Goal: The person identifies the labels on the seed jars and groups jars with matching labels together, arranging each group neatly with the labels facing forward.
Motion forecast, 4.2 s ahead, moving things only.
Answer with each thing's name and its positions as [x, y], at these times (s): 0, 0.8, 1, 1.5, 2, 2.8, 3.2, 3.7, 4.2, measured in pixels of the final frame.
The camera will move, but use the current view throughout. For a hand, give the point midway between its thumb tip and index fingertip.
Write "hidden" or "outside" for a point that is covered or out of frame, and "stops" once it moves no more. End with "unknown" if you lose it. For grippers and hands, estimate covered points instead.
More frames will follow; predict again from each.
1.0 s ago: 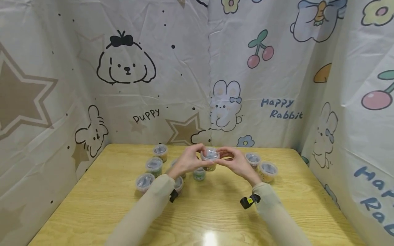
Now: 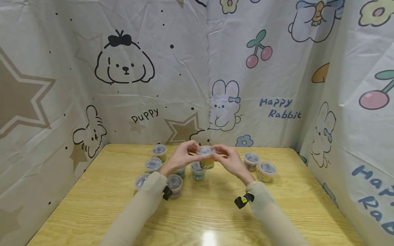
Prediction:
seed jar with orange label: [206, 157] [206, 158] [205, 158] [203, 161] [199, 160] [197, 152] [192, 152] [185, 148] [182, 144]
left hand: [202, 154] [201, 153] [202, 153] [199, 156] [195, 154] [194, 149] [189, 148] [183, 146] [180, 144]
right hand: [210, 151] [209, 153] [208, 152] [206, 153] [206, 154] [201, 149] [196, 148] [190, 146] [185, 145]

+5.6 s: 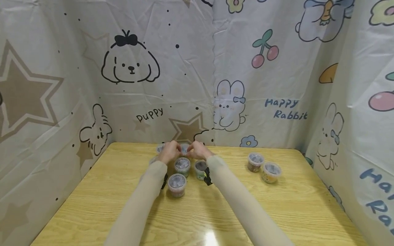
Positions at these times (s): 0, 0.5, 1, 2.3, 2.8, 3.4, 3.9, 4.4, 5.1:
seed jar with purple label: [255, 162] [255, 162] [255, 162] [255, 162] [255, 162] [255, 162] [255, 162] [249, 164] [237, 163]
left hand: [182, 152] [181, 154] [182, 148] [217, 151] [230, 156] [240, 161] [246, 163] [243, 164] [234, 163]
right hand: [186, 153] [189, 153] [192, 147] [216, 154] [233, 155] [257, 155] [259, 156] [252, 159] [240, 160]

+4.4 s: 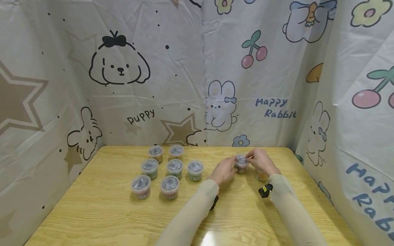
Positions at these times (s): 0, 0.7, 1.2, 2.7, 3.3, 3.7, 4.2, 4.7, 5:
seed jar with purple label: [241, 163] [230, 163] [225, 154] [206, 150] [202, 148] [203, 150] [203, 149] [201, 152] [200, 155]
left hand: [236, 164] [227, 163] [223, 153] [204, 146] [201, 146] [200, 146] [202, 146] [199, 146] [197, 148]
right hand: [244, 158] [233, 160] [230, 151] [211, 146] [208, 144] [208, 145] [208, 146] stops

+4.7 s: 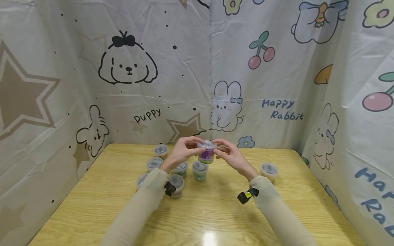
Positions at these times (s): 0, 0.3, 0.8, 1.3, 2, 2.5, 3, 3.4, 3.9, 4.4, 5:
seed jar with purple label: [207, 152] [206, 155] [206, 154] [203, 159] [199, 172] [199, 183] [198, 187] stops
left hand: [204, 146] [203, 148] [202, 150] [199, 156] [194, 171] [194, 181] [192, 186] [192, 187] [193, 188] [199, 175] [215, 166]
right hand: [212, 146] [211, 149] [211, 150] [209, 155] [205, 170] [205, 182] [204, 188] [204, 189] [204, 188] [208, 177] [221, 169]

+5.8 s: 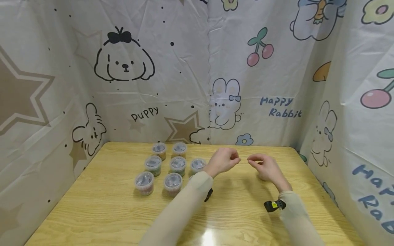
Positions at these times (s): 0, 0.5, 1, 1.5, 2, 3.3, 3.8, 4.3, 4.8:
seed jar with orange label: [263, 176] [263, 176] [265, 170] [265, 170] [258, 168] [232, 153] [216, 153] [212, 155] [208, 159]
left hand: [238, 160] [251, 161] [257, 169] [260, 173] [253, 171] [231, 150] [216, 149] [210, 150] [207, 153]
right hand: [247, 159] [265, 157] [269, 164] [268, 171] [259, 171] [237, 150] [224, 150] [219, 151] [215, 153]

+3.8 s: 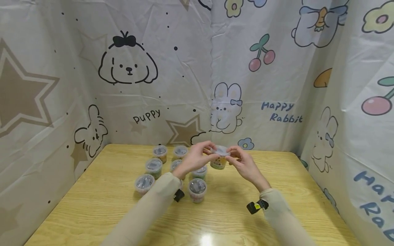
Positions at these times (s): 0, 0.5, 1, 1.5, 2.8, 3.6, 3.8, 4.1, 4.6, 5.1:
seed jar with orange label: [219, 157] [214, 159] [211, 162] [208, 156] [205, 148] [203, 147] [202, 146] [201, 148] [200, 152] [200, 153]
left hand: [217, 153] [211, 153] [209, 156] [205, 153] [201, 146] [200, 146] [200, 147] [199, 149] [196, 151] [194, 154]
right hand: [225, 154] [220, 155] [216, 156] [212, 152] [208, 145] [205, 147] [204, 147] [204, 149] [203, 153] [203, 157]

